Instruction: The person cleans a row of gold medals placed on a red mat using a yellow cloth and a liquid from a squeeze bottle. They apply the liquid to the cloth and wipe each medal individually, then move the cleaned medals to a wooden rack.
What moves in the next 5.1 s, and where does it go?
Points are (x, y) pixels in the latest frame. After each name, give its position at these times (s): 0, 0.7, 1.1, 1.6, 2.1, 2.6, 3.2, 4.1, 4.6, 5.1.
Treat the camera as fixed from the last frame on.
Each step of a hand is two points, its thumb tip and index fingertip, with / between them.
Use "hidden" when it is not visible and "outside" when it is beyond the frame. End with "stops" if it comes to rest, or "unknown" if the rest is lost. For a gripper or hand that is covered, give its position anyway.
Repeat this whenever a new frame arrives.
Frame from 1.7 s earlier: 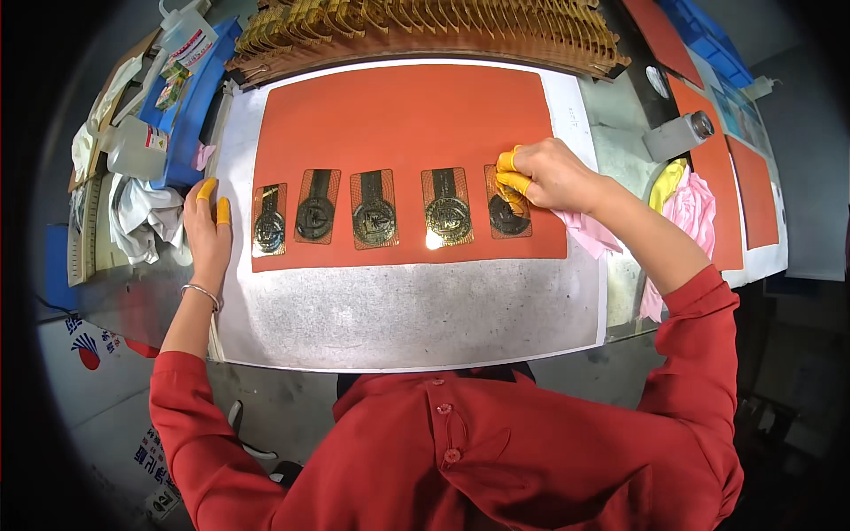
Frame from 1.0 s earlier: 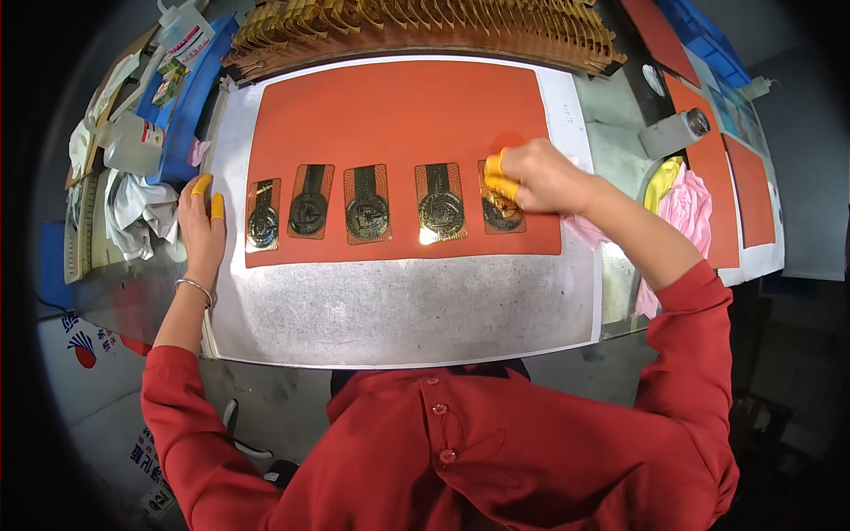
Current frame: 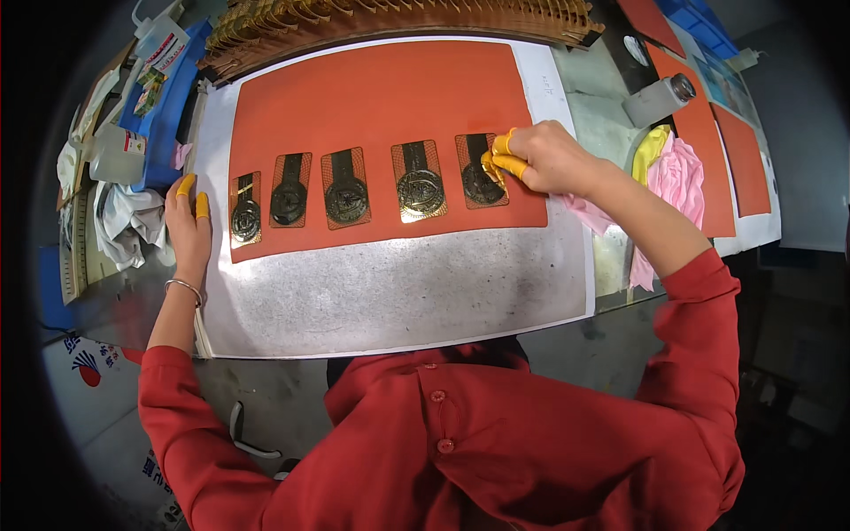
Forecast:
pink cloth with grey wiping pad: (588, 214) (575, 189) (567, 175) (570, 202) (563, 188) (556, 174) (579, 180) (509, 184) (518, 184) (441, 178)
right hand: (509, 174)/(510, 171) (492, 189)/(490, 185) (473, 122)/(473, 117) (477, 158)/(476, 153) (500, 182)/(503, 176) (476, 132)/(480, 128) (476, 208)/(481, 203) (416, 154)/(423, 147) (391, 204)/(395, 200) (358, 159)/(353, 157)

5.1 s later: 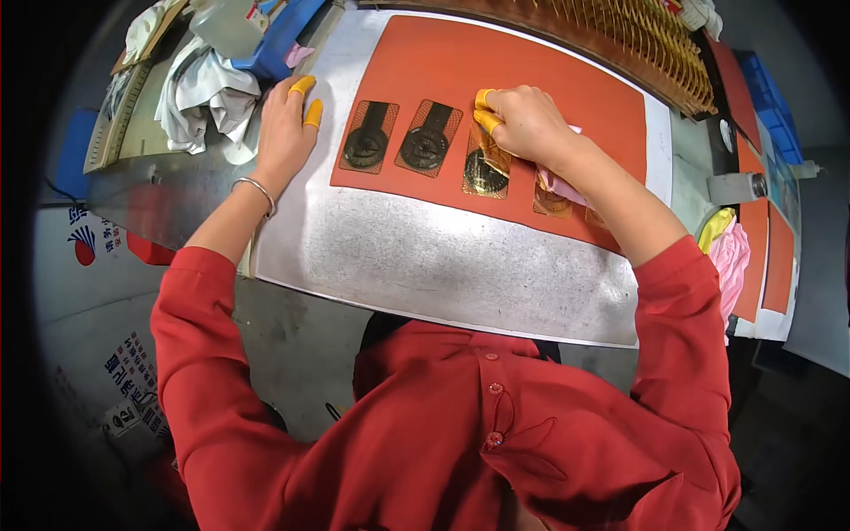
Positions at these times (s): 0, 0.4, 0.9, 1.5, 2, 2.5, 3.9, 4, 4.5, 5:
gold medal plate: (429, 138) (429, 138) (429, 138) (429, 138) (429, 138) (429, 138) (429, 138) (429, 138) (408, 150) outside
pink cloth with grey wiping pad: (560, 185) (546, 178) (517, 195) (479, 167) (488, 178) (573, 332) (649, 274) (650, 274) (648, 268) (645, 277)
left hand: (313, 106)/(308, 83) (314, 110)/(310, 86) (318, 110)/(315, 86) (316, 113)/(315, 90) (321, 113)/(316, 81) (357, 194)/(375, 101) outside outside (403, 187)/(428, 111) outside
right hand: (490, 137)/(484, 133) (461, 182)/(464, 178) (439, 135)/(433, 128) (399, 120)/(394, 115) (361, 217)/(359, 209) (514, 278)/(516, 275) (666, 198)/(664, 200) (668, 198)/(665, 198) (670, 189)/(665, 189) (663, 197)/(662, 198)

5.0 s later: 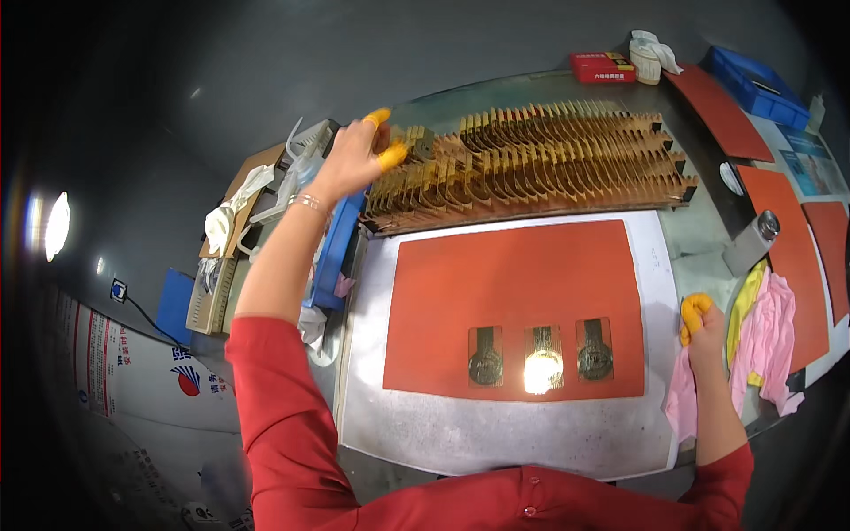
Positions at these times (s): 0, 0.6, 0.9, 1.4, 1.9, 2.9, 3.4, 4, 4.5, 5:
gold medal plate: (382, 138) (436, 140) (442, 139) (442, 139) (442, 139) (442, 139) hidden hidden hidden hidden
gold medal plate: (485, 356) (485, 356) (485, 356) (487, 363) (425, 155) hidden hidden hidden hidden hidden
gold medal plate: (542, 358) (542, 358) (542, 358) (542, 358) (542, 358) (542, 358) (532, 342) (455, 139) hidden hidden
left hand: (409, 156)/(394, 117) (426, 152)/(440, 119) (428, 172)/(421, 142) (478, 400)/(483, 331) (424, 190)/(409, 123) (533, 391)/(537, 308) (527, 362)/(525, 287) (438, 149)/(451, 120) (562, 383)/(559, 307) (597, 377)/(589, 317)
right hand: (685, 306)/(685, 308) (690, 323)/(690, 328) (696, 328)/(694, 327) (692, 332)/(690, 330) (692, 325)/(690, 325) (684, 320)/(683, 320) (686, 315)/(684, 316) (692, 317)/(691, 319) (685, 303)/(683, 305) (681, 302)/(678, 302)

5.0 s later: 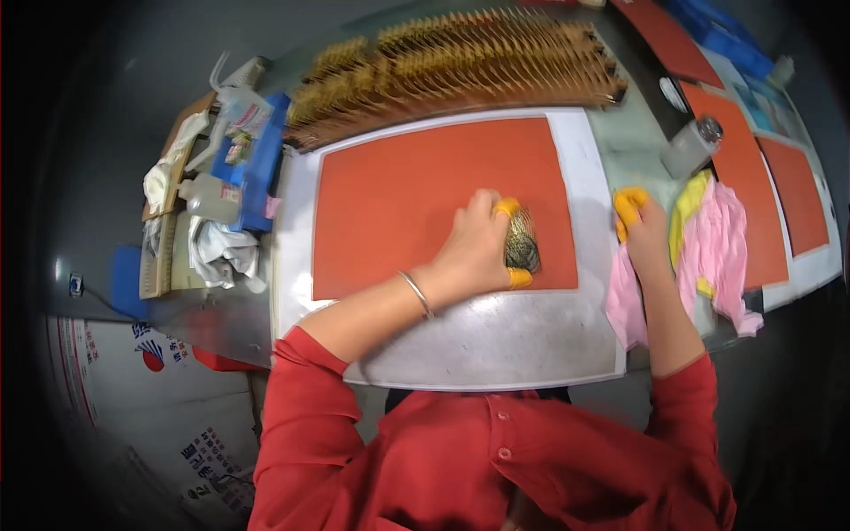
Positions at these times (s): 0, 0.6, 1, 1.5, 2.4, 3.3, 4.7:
gold medal plate: (521, 242) (348, 36) (387, 49) hidden hidden hidden hidden
left hand: (527, 273)/(513, 208) (354, 55)/(347, 18) (378, 62)/(384, 32) (399, 63)/(399, 20) (434, 57)/(431, 15) (405, 55)/(383, 2) (373, 287)/(391, 205)
right hand: (615, 198)/(612, 198) (625, 208)/(625, 211) (633, 212)/(632, 215) (630, 216)/(629, 219) (631, 222)/(631, 223) (631, 207)/(628, 206) (642, 193)/(638, 188)

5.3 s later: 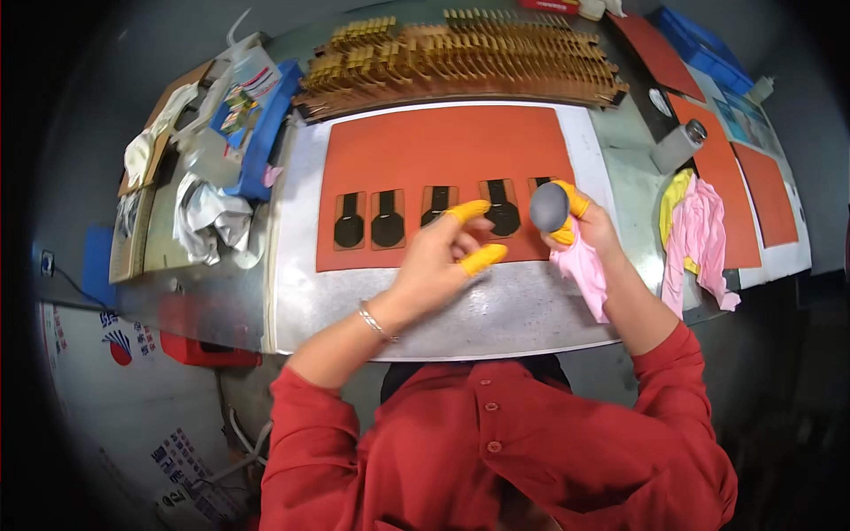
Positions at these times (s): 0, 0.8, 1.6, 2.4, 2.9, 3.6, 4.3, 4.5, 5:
pink cloth with grey wiping pad: (576, 262) (328, 236) (262, 121) (255, 111) (454, 203) (463, 246) (462, 245) (464, 244) (466, 227)
left hand: (489, 255)/(477, 201) (277, 221)/(262, 200) (240, 153)/(214, 153) (232, 156)/(193, 158) (362, 250)/(354, 189) (307, 202)/(304, 183) (302, 200)/(300, 184) (300, 200)/(298, 186) (288, 194)/(287, 184)
right hand: (567, 188)/(554, 193) (255, 196)/(258, 200) (232, 90)/(217, 93) (224, 74)/(220, 85) (389, 170)/(394, 172) (370, 232)/(378, 225) (375, 225)/(382, 220) (373, 230)/(379, 225) (376, 212)/(379, 205)

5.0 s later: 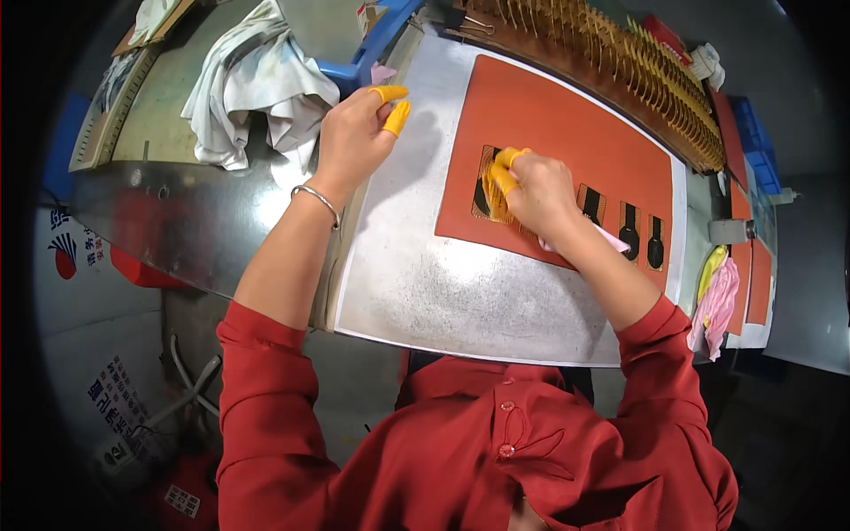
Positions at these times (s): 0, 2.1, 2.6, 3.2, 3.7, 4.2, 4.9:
pink cloth with grey wiping pad: (604, 239) (601, 238) (604, 243) (603, 246) (602, 261) (566, 239) (563, 250)
right hand: (501, 178)/(504, 171) (499, 212)/(503, 209) (493, 216)/(501, 215) (496, 212)/(503, 213) (496, 219)/(503, 216) (504, 193)/(512, 192) (505, 195)/(511, 190)

